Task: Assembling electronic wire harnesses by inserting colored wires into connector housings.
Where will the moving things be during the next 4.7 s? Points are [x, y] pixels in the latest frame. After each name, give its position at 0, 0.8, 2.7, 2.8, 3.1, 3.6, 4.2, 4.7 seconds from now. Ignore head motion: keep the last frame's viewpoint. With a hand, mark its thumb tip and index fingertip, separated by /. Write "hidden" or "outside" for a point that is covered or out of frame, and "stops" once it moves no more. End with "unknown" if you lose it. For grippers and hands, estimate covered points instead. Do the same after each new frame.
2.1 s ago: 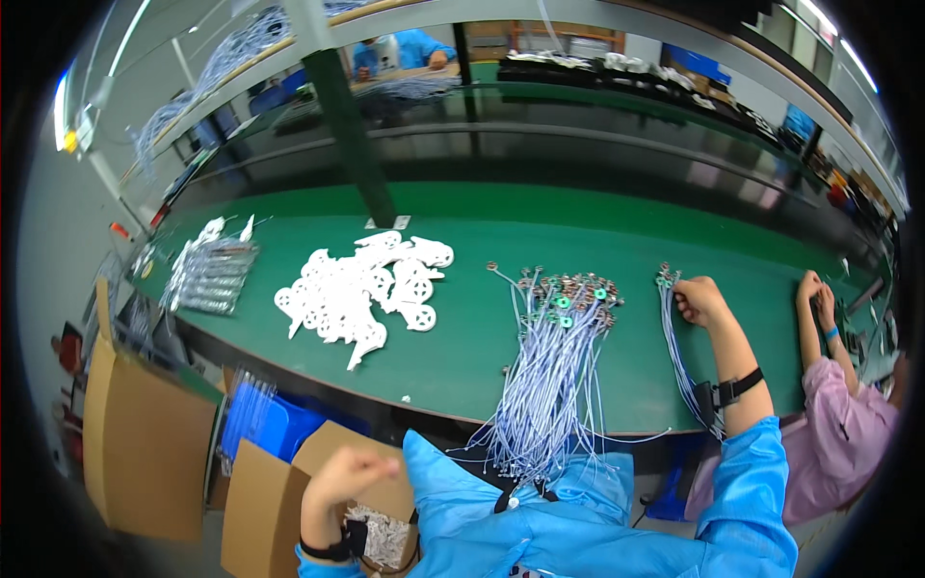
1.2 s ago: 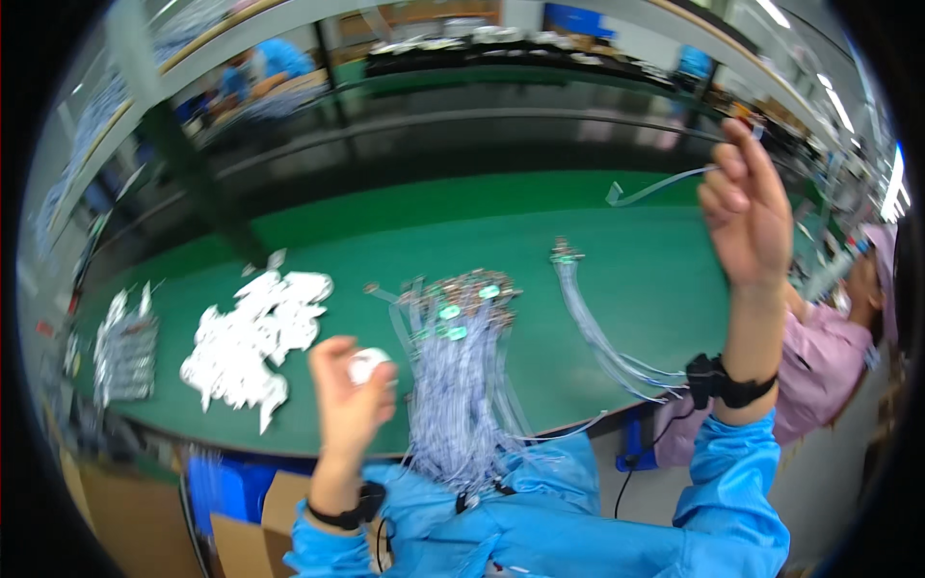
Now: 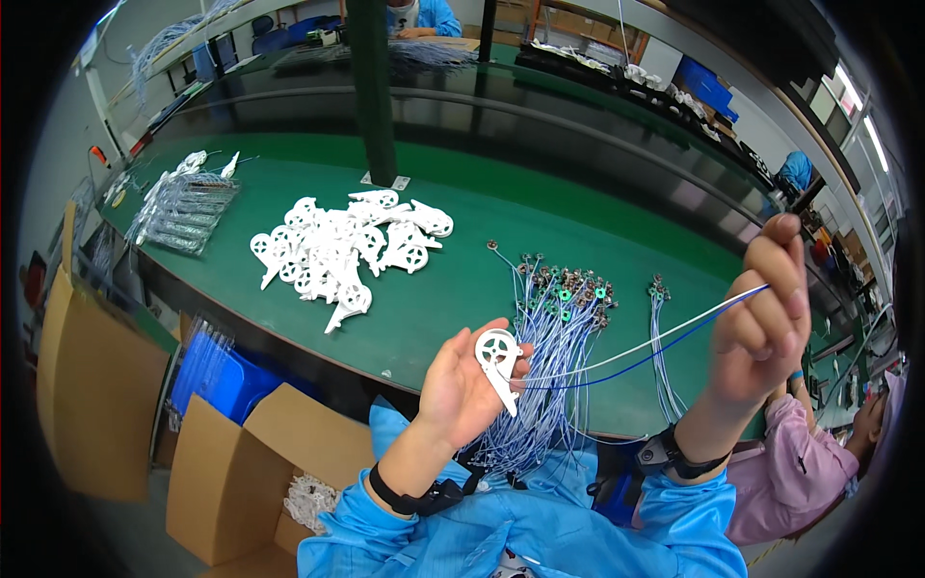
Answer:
white plastic housing: [497, 360] [448, 424] [443, 449] [444, 449] [452, 454] [462, 456] stops
blue-white wire with metal socket: [658, 344] [531, 397] [441, 437] [442, 437] [453, 440] [459, 441] stops
left hand: [465, 332]/[504, 322] [427, 438]/[445, 382] [430, 457]/[448, 396] [425, 456]/[450, 396] [423, 457]/[474, 407] [439, 462]/[480, 420] [436, 430]/[470, 423] [446, 447]/[480, 416]
right hand: [792, 242]/[784, 207] [516, 408]/[494, 377] [464, 459]/[458, 431] [465, 460]/[459, 433] [486, 460]/[471, 434] [484, 452]/[479, 433] [490, 440]/[474, 423] [499, 452]/[480, 429]

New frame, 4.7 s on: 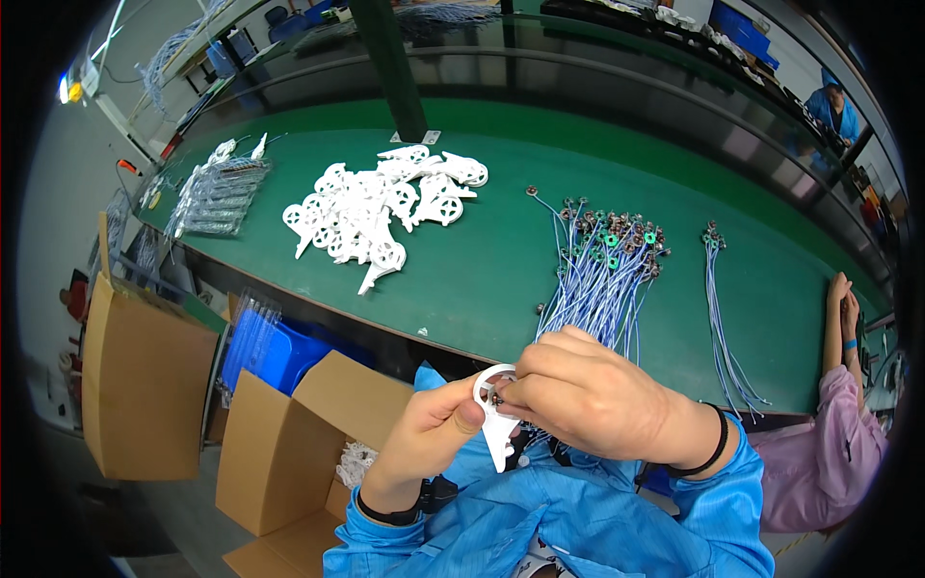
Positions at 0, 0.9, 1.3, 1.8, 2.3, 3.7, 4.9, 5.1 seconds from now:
white plastic housing: [496, 413] [497, 407] [496, 409] [434, 361] [763, 168] [797, 222] hidden hidden
blue-white wire with metal socket: [496, 397] [499, 388] [495, 391] [677, 212] [728, 143] [768, 264] hidden hidden
white plastic housing: [441, 207] [441, 207] [441, 207] [441, 207] [441, 207] [492, 279] [504, 362] [468, 339]
blue-white wire with metal socket: hidden hidden hidden hidden hidden [814, 190] [717, 250] [706, 264]
left hand: [472, 411]/[514, 375] [476, 388]/[513, 378] [479, 393]/[511, 376] [408, 356]/[440, 335] [377, 295]/[387, 322] [511, 296]/[495, 256] [514, 377]/[504, 317] [483, 353]/[466, 297]
right hand: [531, 418]/[508, 391] [526, 406]/[510, 378] [519, 414]/[503, 387] [468, 356]/[456, 328] [771, 175]/[777, 179] [861, 141]/[855, 144] unknown

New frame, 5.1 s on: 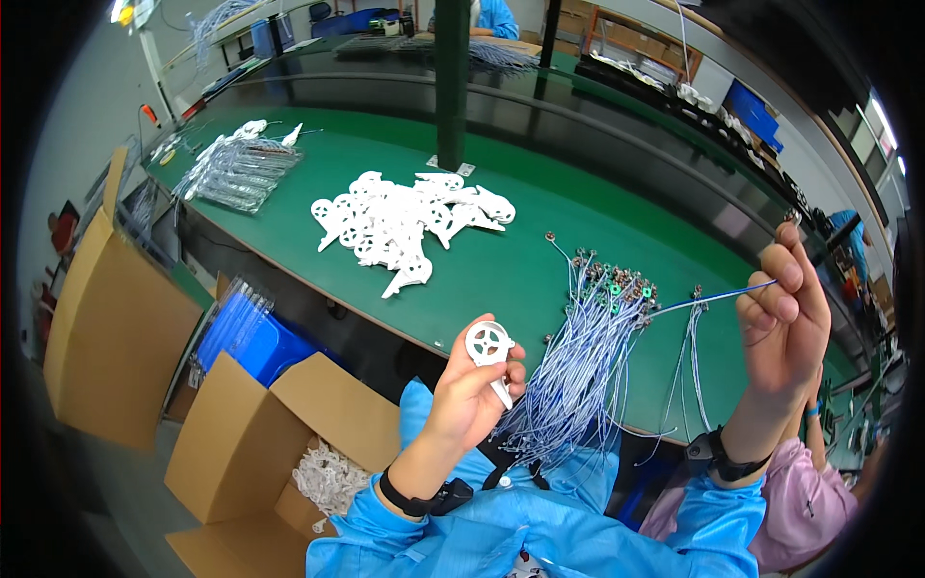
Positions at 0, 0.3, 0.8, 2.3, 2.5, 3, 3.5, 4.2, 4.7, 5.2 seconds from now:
white plastic housing: [490, 351] [517, 361] [500, 363] [453, 355] [442, 355] [428, 406] [434, 406] [487, 380] stops
blue-white wire with metal socket: [701, 301] [723, 317] [658, 324] [638, 379] [632, 350] [465, 399] [468, 400] [496, 392] [483, 381] [484, 379]
left hand: [500, 365]/[487, 315] [525, 385]/[519, 327] [505, 397]/[509, 330] [459, 374]/[447, 318] [451, 371]/[433, 320] [437, 421]/[425, 371] [438, 408]/[448, 383] [471, 404]/[476, 360] [457, 385]/[482, 350] [452, 374]/[483, 347]
right hand: [803, 247]/[787, 222] [870, 241]/[850, 190] [810, 264]/[805, 243] [787, 366]/[784, 351] [793, 370]/[791, 354] [462, 415]/[455, 396] [499, 405]/[487, 377] [493, 411]/[498, 386] [489, 398]/[493, 370] [497, 390]/[498, 363]

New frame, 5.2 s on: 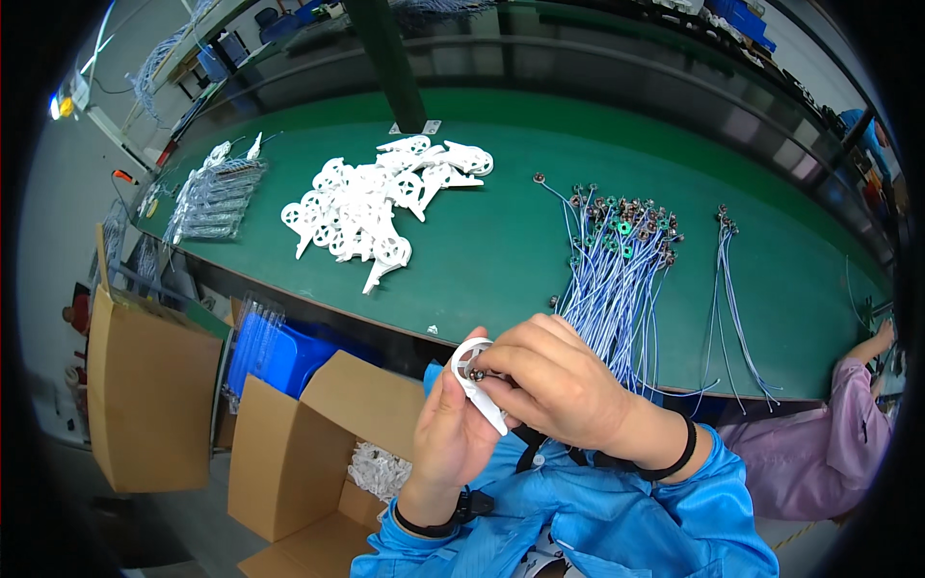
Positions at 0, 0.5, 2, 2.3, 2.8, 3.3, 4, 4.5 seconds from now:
white plastic housing: [474, 380] [480, 378] [503, 382] [489, 382] [497, 394] [500, 393] [737, 83] [786, 161]
blue-white wire with metal socket: [477, 374] [481, 375] [492, 374] [487, 371] [493, 383] [495, 372] [682, 127] [751, 131]
left hand: [441, 374]/[477, 332] [439, 377]/[480, 337] [448, 381]/[505, 358] [433, 367]/[499, 353] [453, 377]/[508, 364] [451, 361]/[504, 379] [339, 316]/[386, 287] [429, 286]/[439, 293]
right hand: [493, 387]/[484, 360] [495, 394]/[483, 361] [517, 397]/[499, 374] [526, 388]/[508, 359] [529, 401]/[506, 377] [540, 401]/[506, 354] [722, 94]/[737, 86] [734, 205]/[741, 217]

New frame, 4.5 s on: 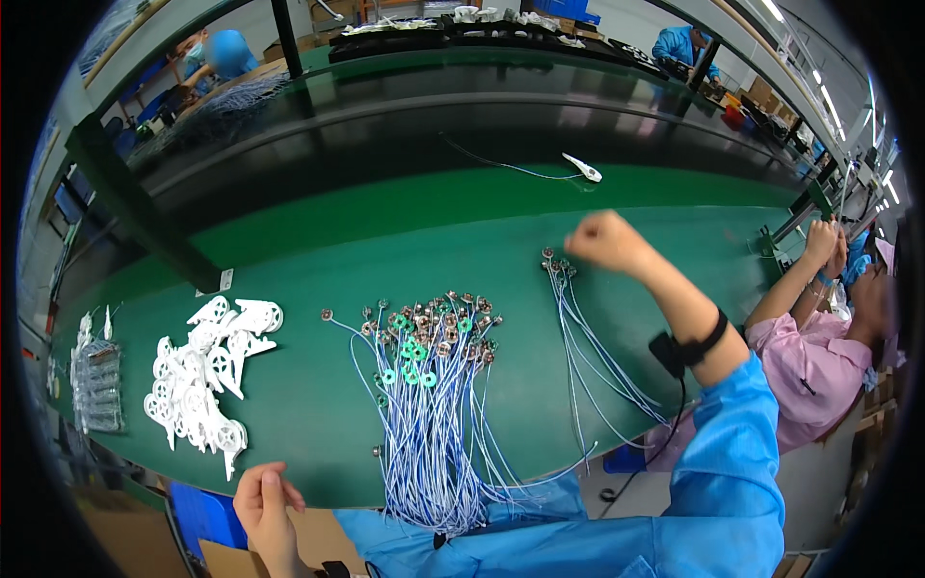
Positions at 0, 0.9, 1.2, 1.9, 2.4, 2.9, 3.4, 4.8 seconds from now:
white plastic housing: [259, 315] [259, 315] [259, 315] [259, 315] [273, 304] [299, 445] [354, 522] [340, 515]
blue-white wire with metal socket: hidden [606, 389] [616, 395] [697, 324] [727, 359] [599, 457] [507, 556] [507, 546]
left hand: [263, 474]/[277, 471] [256, 494]/[271, 493] [253, 491]/[267, 491] [276, 423]/[279, 414] [277, 318]/[260, 296] [335, 448]/[293, 408] [378, 543]/[339, 482] [356, 521]/[337, 488]
right hand: [564, 236]/[578, 243] [579, 302]/[590, 305] [588, 292]/[597, 296] [788, 219]/[759, 195] [847, 259]/[832, 238] [807, 335]/[812, 357] [671, 353]/[646, 386] [736, 433]/[716, 451]

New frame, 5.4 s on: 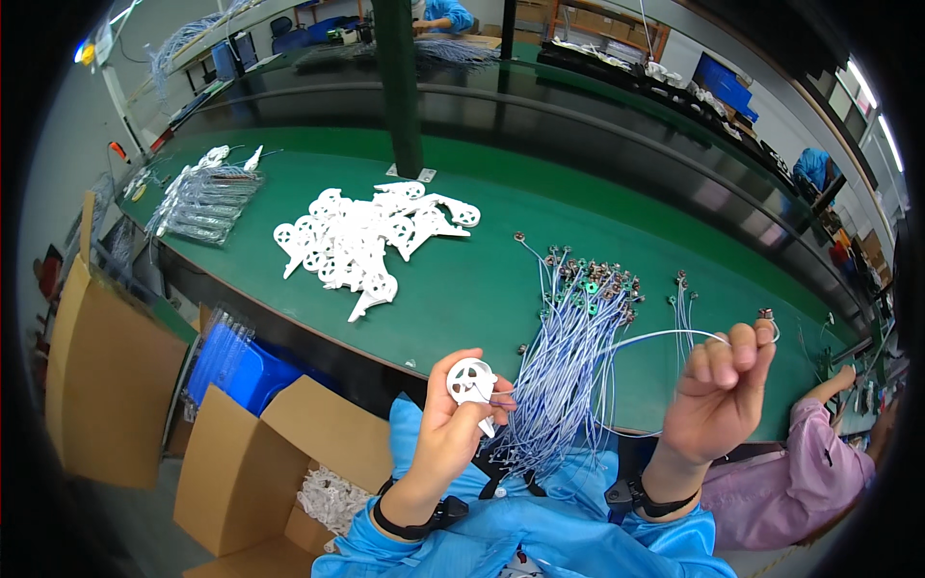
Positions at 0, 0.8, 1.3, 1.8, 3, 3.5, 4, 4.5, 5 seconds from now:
white plastic housing: [471, 386] [409, 436] [439, 419] [464, 411] [473, 427] [469, 423] [475, 426] [469, 421] [474, 412]
blue-white wire with metal socket: [636, 338] [465, 420] [464, 412] [475, 419] [466, 415] [468, 407] [469, 413] [464, 403] [467, 396]
left hand: [484, 407]/[475, 350] [424, 432]/[437, 410] [421, 418]/[444, 379] [458, 434]/[458, 380] [435, 401]/[494, 418] [432, 391]/[490, 413] [443, 390]/[494, 417] [436, 385]/[486, 416] [425, 381]/[481, 413]
right hand: [774, 346]/[764, 332] [498, 412]/[494, 390] [475, 431]/[471, 408] [479, 434]/[480, 411] [493, 430]/[480, 414] [490, 419]/[475, 398] [500, 420]/[478, 401] [490, 420]/[485, 406] [476, 411]/[450, 378]

